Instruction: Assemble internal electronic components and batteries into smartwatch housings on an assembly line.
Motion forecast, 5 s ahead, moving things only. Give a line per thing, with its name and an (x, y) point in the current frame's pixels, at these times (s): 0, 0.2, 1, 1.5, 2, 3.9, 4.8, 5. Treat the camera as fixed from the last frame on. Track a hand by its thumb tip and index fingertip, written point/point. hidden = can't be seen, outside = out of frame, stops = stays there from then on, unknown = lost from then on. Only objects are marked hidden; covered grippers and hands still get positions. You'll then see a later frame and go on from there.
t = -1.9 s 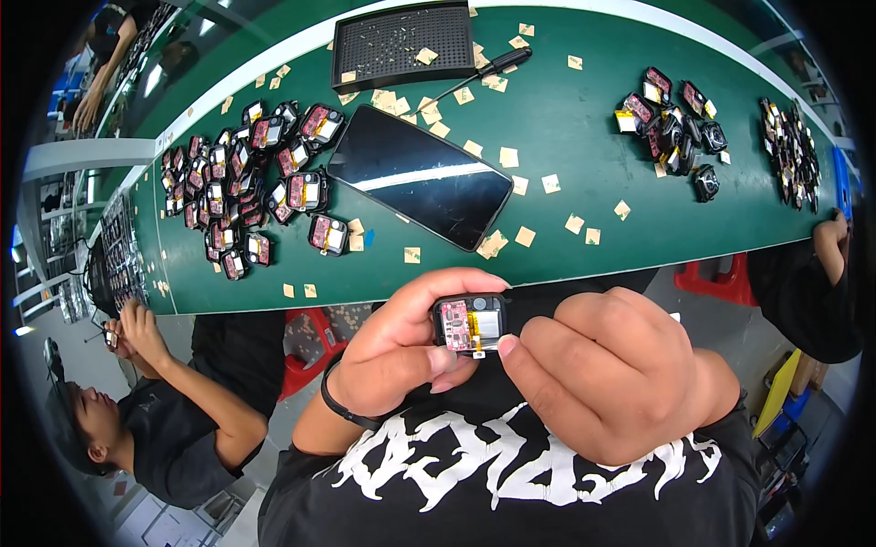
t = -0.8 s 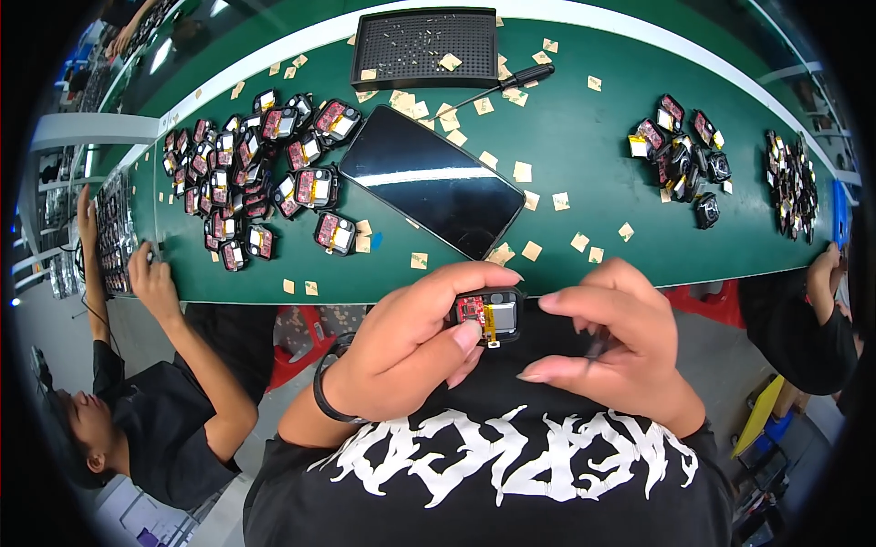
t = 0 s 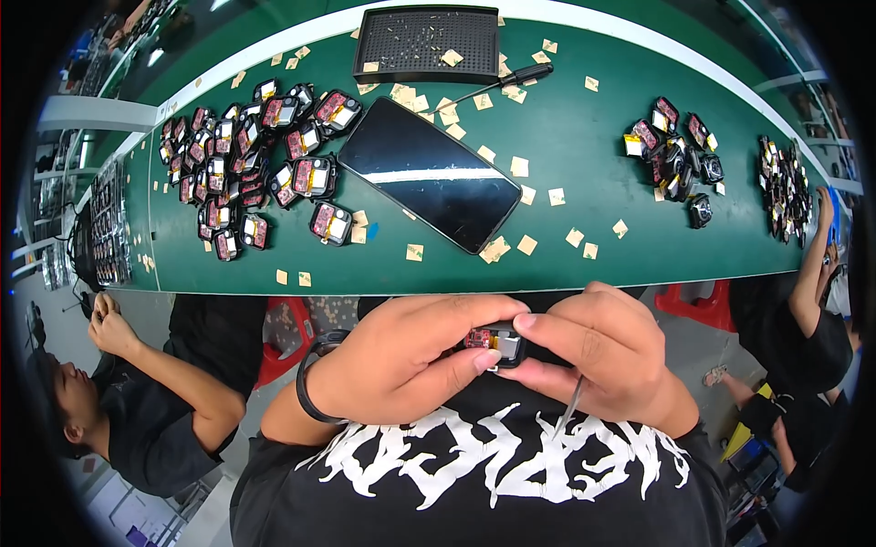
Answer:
black smartwatch housing with red circuit board: (493, 343) (493, 357) (500, 367) (501, 347) (499, 342) (401, 260) (210, 146) hidden
black smartwatch housing with red circuit board: (642, 138) (642, 138) (642, 138) (642, 138) (642, 138) (642, 138) (629, 149) (624, 149)
metal tweezers: (572, 402) (562, 409) (583, 406) (567, 396) (530, 383) (685, 225) hidden hidden
left hand: (488, 354)/(516, 301) (482, 358)/(513, 324) (471, 380)/(526, 325) (468, 368)/(521, 304) (459, 360)/(513, 300) (389, 274)/(405, 241) (223, 143)/(201, 135) (287, 156)/(264, 133)
right hand: (519, 366)/(525, 319) (518, 369)/(520, 333) (524, 387)/(526, 338) (560, 383)/(564, 352) (558, 381)/(555, 359) (663, 234)/(676, 208) (633, 184)/(633, 134) (626, 172)/(626, 129)

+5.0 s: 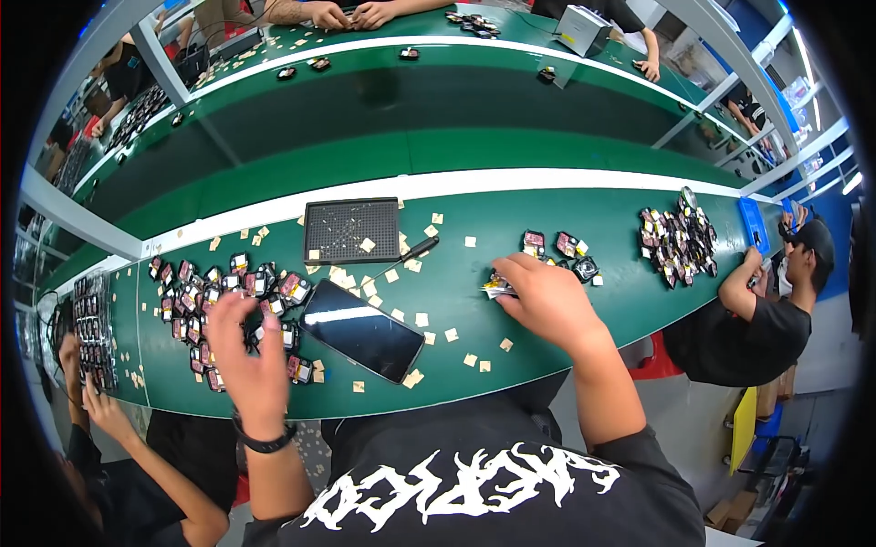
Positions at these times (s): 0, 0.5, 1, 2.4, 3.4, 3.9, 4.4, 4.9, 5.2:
black smartwatch housing with red circuit board: (501, 284) (441, 401) (431, 345) (428, 357) (438, 363) (435, 371) (438, 365) (440, 369) (435, 374)
metal tweezers: hidden (457, 402) (472, 357) hidden hidden hidden hidden hidden hidden
left hand: (267, 321)/(250, 304) (423, 371)/(441, 351) (422, 359)/(426, 327) (424, 366)/(424, 341) (434, 377)/(436, 357) (433, 387)/(435, 365) (444, 379)/(445, 372) (446, 382)/(441, 370) (439, 386)/(433, 374)
right hand: (507, 300)/(501, 268) (462, 399)/(452, 381) (482, 365)/(475, 348) (451, 375)/(453, 366) (456, 368)/(459, 356) (451, 373)/(450, 359) (455, 360)/(451, 352) (453, 361)/(452, 354) (452, 372)/(445, 363)

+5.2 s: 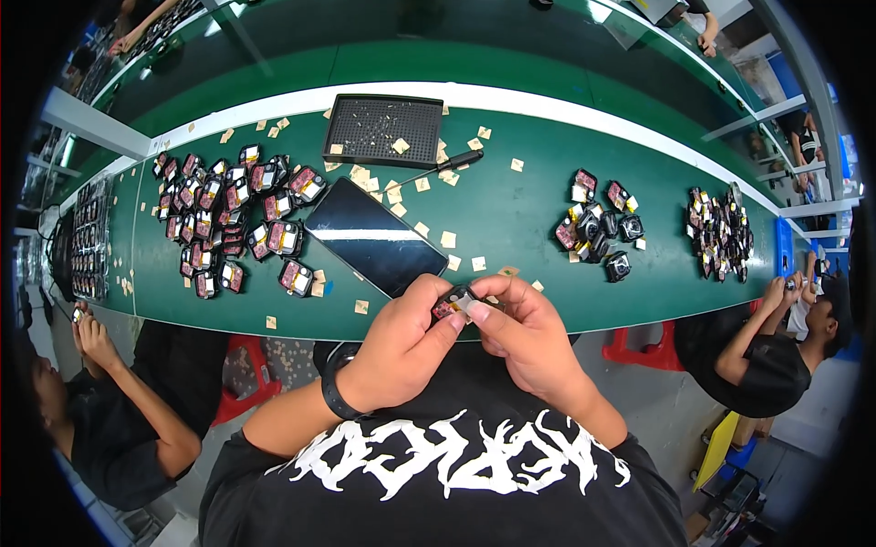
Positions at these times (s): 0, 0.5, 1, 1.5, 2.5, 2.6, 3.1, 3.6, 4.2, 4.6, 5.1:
black smartwatch housing with red circuit board: (456, 305) (459, 325) (455, 324) (458, 327) (462, 338) (462, 337) (459, 338) (456, 342) stops
metal tweezers: hidden hidden (489, 337) (532, 370) (479, 364) (479, 364) (479, 365) (472, 371) (495, 373) (470, 376) (467, 372)
left hand: (456, 320)/(452, 305) (449, 344)/(459, 318) (443, 328)/(463, 316) (441, 323)/(467, 312) (445, 331)/(471, 322) (444, 330)/(470, 321) (443, 329)/(468, 322) (442, 332)/(464, 328) (440, 326)/(460, 329) stops
right hand: (476, 306)/(468, 294) (488, 327)/(479, 312) (504, 332)/(502, 311) (493, 394)/(531, 373) (506, 372)/(502, 353) (505, 372)/(501, 353) (505, 376)/(501, 356) (502, 379)/(495, 362) (518, 382)/(517, 370) (496, 388)/(494, 373) (493, 387)/(491, 369)

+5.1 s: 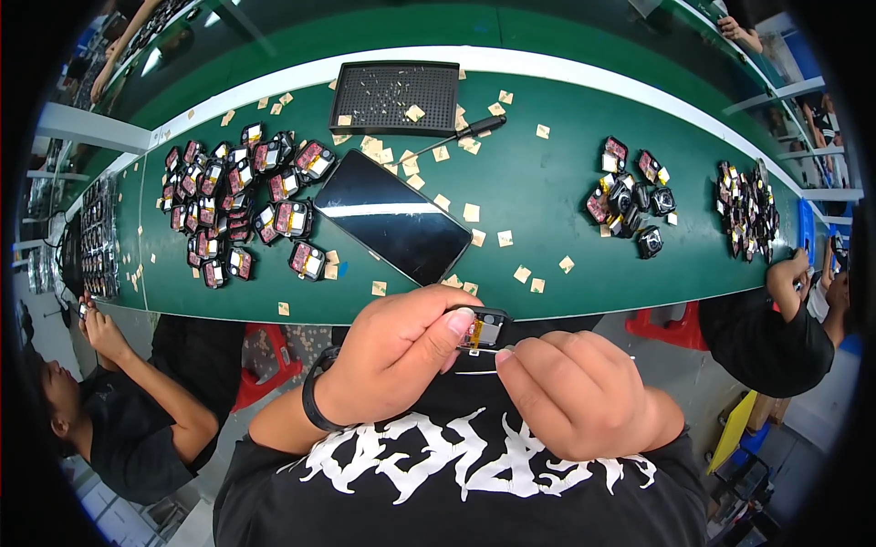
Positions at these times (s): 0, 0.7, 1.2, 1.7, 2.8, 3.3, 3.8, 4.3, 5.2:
black smartwatch housing with red circuit board: (476, 328) (418, 291) (342, 261) (354, 270) (376, 303) (389, 326) (402, 334) (403, 342) (398, 305)
black smartwatch housing with red circuit board: (598, 206) (598, 206) (592, 201) (535, 254) stops
metal tweezers: (493, 361) (620, 238) (597, 225) (555, 286) (552, 283) (466, 356) (441, 362) (439, 370) (479, 333)
left hand: (459, 317)/(477, 314) (416, 299)/(422, 286) (344, 279)/(355, 252) (355, 289)/(356, 248) (361, 330)/(358, 272) (371, 354)/(373, 281) (373, 361)/(393, 285) (371, 365)/(391, 288) (387, 325)/(392, 281)
right hand: (520, 376)/(518, 358) (615, 242)/(624, 224) (601, 227)/(601, 209) (554, 281)/(554, 270) (551, 288)/(551, 267) (497, 344)/(491, 340) (478, 357)/(464, 346) (478, 364)/(462, 355) (513, 337)/(498, 324)

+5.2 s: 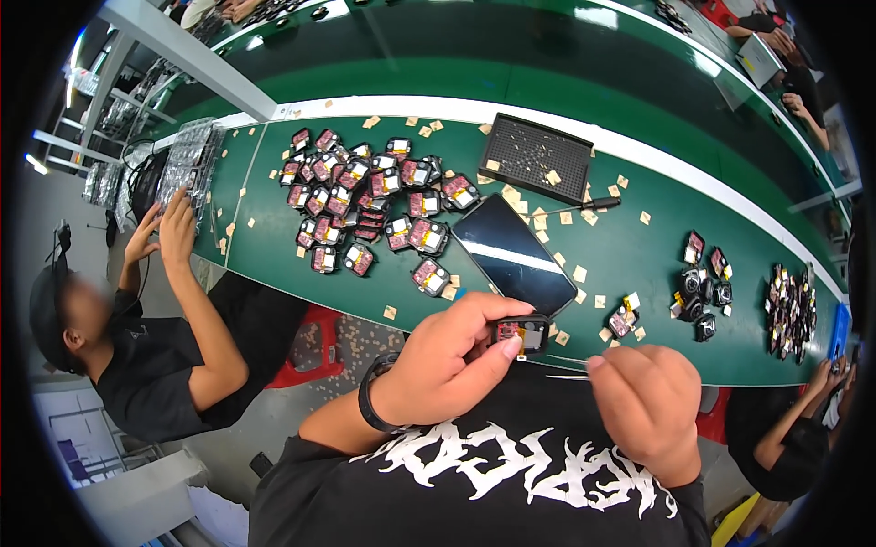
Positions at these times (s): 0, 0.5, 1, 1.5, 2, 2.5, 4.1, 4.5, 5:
black smartwatch housing with red circuit board: (520, 334) (321, 180) (302, 157) hidden hidden hidden hidden hidden hidden
black smartwatch housing with red circuit board: (623, 321) (623, 321) (630, 325) (614, 332) (591, 317) (582, 316) (584, 333) (587, 335) (592, 328)
metal tweezers: (582, 369) (631, 340) (630, 338) (622, 347) (599, 345) (595, 340) hidden hidden (616, 356)
small beige adhesive backing square: hidden hidden hidden hidden hidden hidden (580, 380) (620, 350) (615, 347)
left hand: (506, 348)/(520, 313) (324, 186)/(317, 172) (316, 158)/(308, 145) (580, 335)/(593, 307) (572, 328)/(580, 292) (568, 325)/(577, 297) (570, 340)/(583, 317) (571, 335)/(581, 321) (574, 339)/(589, 316)
right hand: (603, 378)/(601, 364) (610, 350)/(646, 311) (609, 338)/(638, 313) (586, 361)/(619, 315) (592, 357)/(595, 357) (589, 347)/(593, 349) (582, 366)/(589, 340) (591, 347)/(587, 344) (589, 344)/(586, 337)

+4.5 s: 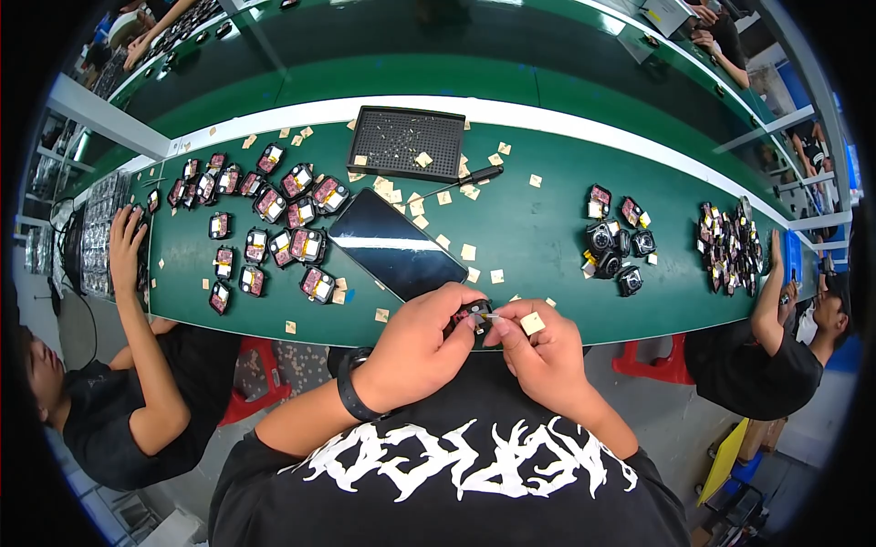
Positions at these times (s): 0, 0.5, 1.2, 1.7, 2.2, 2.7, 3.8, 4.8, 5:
black smartwatch housing with red circuit board: (475, 317) (479, 312) (479, 321) (477, 336) (477, 345) (480, 343) (469, 332) (181, 222) hidden
black smartwatch housing with red circuit board: (598, 202) (598, 202) (598, 202) (598, 202) (598, 202) (598, 202) (598, 202) (593, 199) (552, 202)
metal tweezers: hidden (528, 330) (520, 318) (515, 332) (525, 334) (518, 360) (496, 382) (586, 184) hidden
small beige adhesive backing square: (531, 323) (525, 321) (509, 301) (494, 322) (510, 323) (531, 377) (478, 387) hidden hidden
left hand: (470, 318)/(480, 301) (476, 322)/(488, 295) (475, 332)/(489, 299) (467, 341)/(490, 316) (459, 361)/(490, 314) (461, 366)/(495, 309) (459, 351)/(474, 312) (195, 218)/(165, 212) (260, 238)/(244, 211)
right hand: (497, 326)/(494, 323) (494, 323)/(491, 316) (489, 318)/(496, 330) (487, 337)/(497, 342) (490, 342)/(485, 343) (501, 363)/(509, 344) (497, 369)/(486, 357) (584, 207)/(601, 199) (552, 222)/(562, 200)

